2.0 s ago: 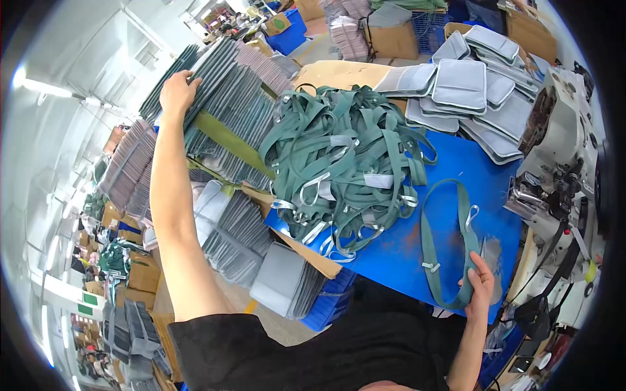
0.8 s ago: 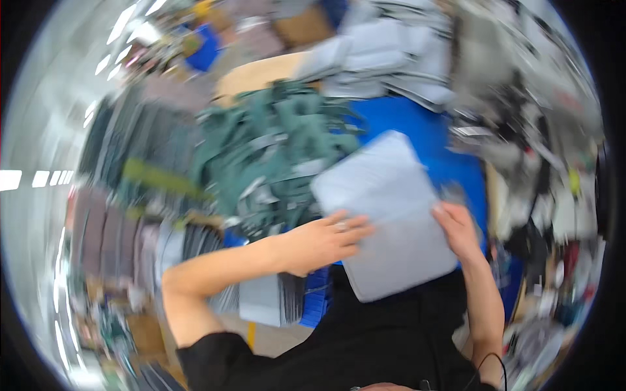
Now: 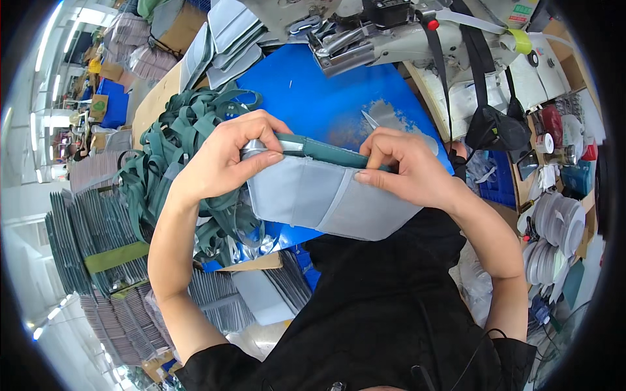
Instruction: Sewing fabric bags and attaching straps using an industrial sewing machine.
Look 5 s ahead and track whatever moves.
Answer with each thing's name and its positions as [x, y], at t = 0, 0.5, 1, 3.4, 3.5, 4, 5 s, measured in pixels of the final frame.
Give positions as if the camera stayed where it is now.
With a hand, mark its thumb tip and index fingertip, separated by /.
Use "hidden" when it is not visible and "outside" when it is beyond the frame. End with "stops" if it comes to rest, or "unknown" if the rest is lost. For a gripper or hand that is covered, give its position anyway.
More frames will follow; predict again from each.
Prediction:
green zipper strap loop: [321, 152] [316, 150] [310, 154] hidden [355, 121] [362, 143] [334, 102]
gray and green panel with mesh pocket: [333, 197] [331, 195] [322, 202] [280, 106] [282, 104] [262, 83] [246, 110]
left hand: [280, 159]/[272, 154] [272, 152]/[263, 149] [264, 148]/[253, 147] [306, 181]/[317, 126] [289, 180]/[320, 132] [263, 143]/[316, 105] [299, 107]/[304, 67]
right hand: [362, 180]/[379, 174] [366, 180]/[387, 178] [359, 184]/[380, 181] [327, 81]/[322, 79] [331, 84]/[322, 83] [336, 107]/[325, 85] [326, 90]/[318, 80]

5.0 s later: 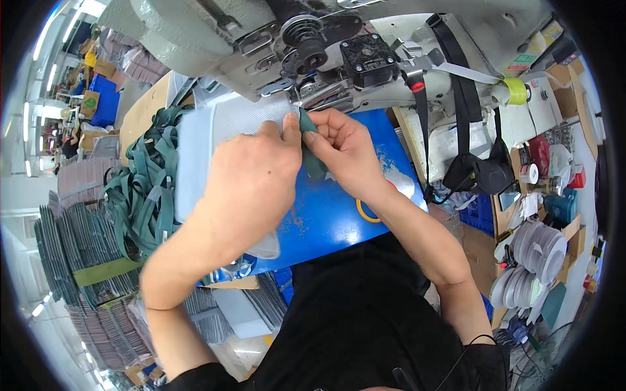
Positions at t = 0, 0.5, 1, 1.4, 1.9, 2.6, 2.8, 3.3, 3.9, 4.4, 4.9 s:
green zipper strap loop: [312, 152] [315, 143] [321, 211] [303, 157] [309, 159] [327, 160] [324, 167] [332, 245] [292, 184] [292, 176] [343, 199]
gray and green panel with mesh pocket: [225, 156] [289, 151] [249, 152] [208, 112] [212, 141] [308, 183] [301, 179] [270, 176] [241, 123] [220, 107] [258, 133]
left hand: [276, 158]/[283, 115] [323, 202]/[309, 156] [257, 205]/[303, 174] [237, 147]/[274, 122] [264, 149]/[273, 119] [328, 197]/[303, 145] [322, 249]/[313, 213] [264, 249]/[314, 221] [233, 169]/[279, 141] [241, 155]/[272, 121] [310, 154]/[299, 126]
right hand: [305, 137]/[299, 124] [314, 155]/[306, 133] [329, 174]/[319, 143] [308, 136]/[301, 124] [307, 133]/[302, 124] [316, 151]/[306, 129] [323, 181]/[314, 149] [345, 221]/[338, 188] [310, 149]/[302, 127] [305, 131]/[299, 120] [312, 135]/[306, 117]

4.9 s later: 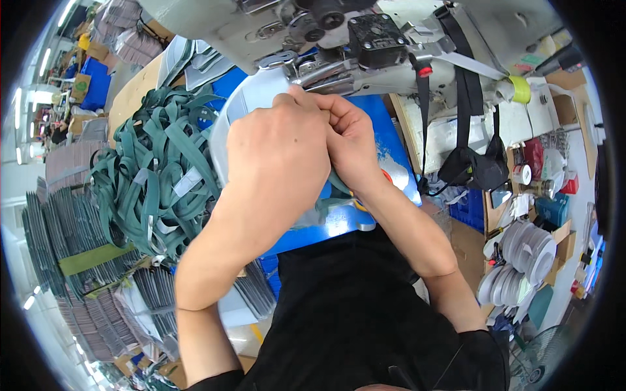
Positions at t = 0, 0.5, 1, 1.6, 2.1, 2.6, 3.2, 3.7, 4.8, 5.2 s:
green zipper strap loop: [335, 186] [313, 162] [308, 144] [320, 149] [296, 105] [285, 112] [291, 120] [298, 105] hidden hidden
gray and green panel with mesh pocket: [249, 112] [280, 137] [264, 136] [264, 119] [265, 93] [261, 105] [229, 157] [251, 164] [296, 177] [286, 169]
left hand: [303, 136]/[292, 107] [287, 199]/[287, 159] [263, 190]/[267, 155] [289, 177]/[315, 148] [268, 126]/[287, 88] [247, 128]/[278, 94] [255, 124]/[276, 96] [273, 121]/[281, 91] [287, 141]/[295, 116] [283, 126]/[295, 98]
right hand: [305, 118]/[299, 99] [327, 207]/[322, 180] [311, 149]/[309, 126] [314, 164]/[309, 157] [294, 111]/[290, 106] [281, 108]/[289, 105] [293, 110]/[293, 107] [296, 108]/[293, 104] [305, 140]/[299, 117] [304, 113]/[292, 102]

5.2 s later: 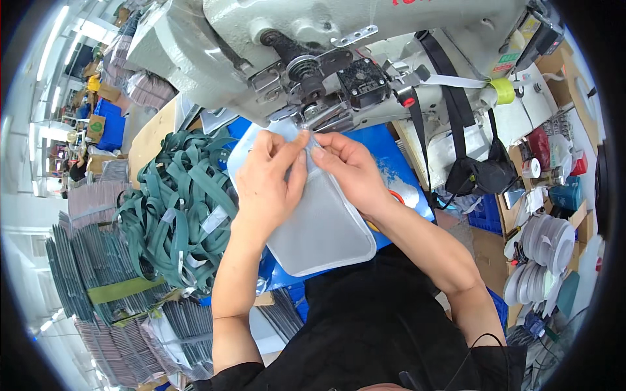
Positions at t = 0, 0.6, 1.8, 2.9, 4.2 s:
gray and green panel with mesh pocket: [305, 200] [292, 188] [258, 165] [238, 191] [327, 242]
scissors with red and yellow handles: [386, 203] [386, 203] [386, 203] [386, 203] [384, 184]
left hand: [298, 162]/[306, 137] [239, 199]/[215, 175] [211, 155]/[193, 132] [211, 212]/[185, 201] [337, 272]/[331, 241]
right hand: [315, 149]/[304, 141] [419, 98]/[391, 102] [318, 141]/[306, 138] [541, 82]/[537, 69] [396, 201]/[395, 175]

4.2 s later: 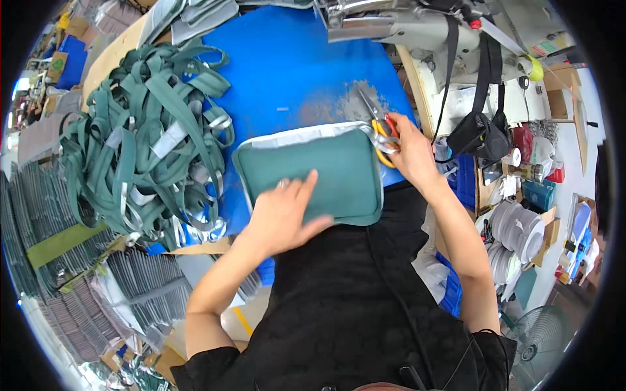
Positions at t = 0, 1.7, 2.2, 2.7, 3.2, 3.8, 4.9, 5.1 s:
scissors with red and yellow handles: [379, 123] [373, 107] stops
plain gray fabric panel: [203, 274] [203, 274] [203, 274] [203, 274] [203, 274] [201, 281] [261, 293] [300, 236]
left hand: [316, 217]/[315, 177] [316, 179]/[309, 147] [204, 263]/[198, 259] [224, 244]/[212, 234] [256, 234]/[256, 226] [230, 263]/[235, 254] [172, 233]/[179, 221] [251, 184]/[251, 186]

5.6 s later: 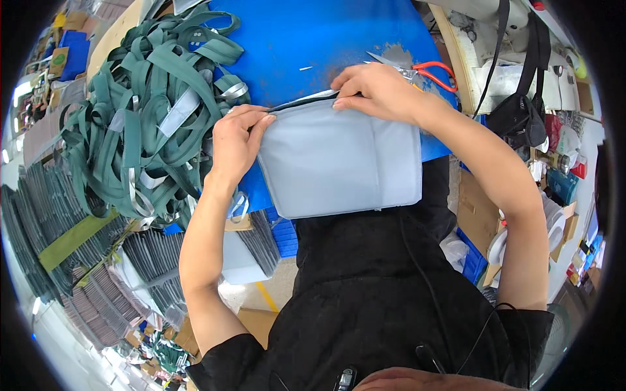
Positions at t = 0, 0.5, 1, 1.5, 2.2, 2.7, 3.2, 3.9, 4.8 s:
green zipper strap loop: [303, 102] [315, 107] [323, 114] [317, 111] hidden hidden hidden [324, 97] [356, 33]
gray and green panel with mesh pocket: [313, 98] [328, 109] [330, 117] hidden hidden hidden hidden [325, 85] [340, 77]
plain gray fabric panel: [340, 158] [353, 202] [365, 214] [366, 212] [336, 89] [324, 76] [309, 53] [324, 25] outside
left hand: [271, 120]/[268, 118] [248, 144]/[239, 142] [246, 148]/[234, 153] [230, 128]/[216, 137] outside outside outside outside [362, 36]/[378, 29]
right hand: [341, 108]/[346, 102] [386, 126]/[404, 111] [392, 135]/[430, 122] [395, 141]/[403, 125] [374, 45]/[365, 67] [375, 12]/[360, 34] [378, 7]/[359, 21] outside [366, 37]/[354, 34]

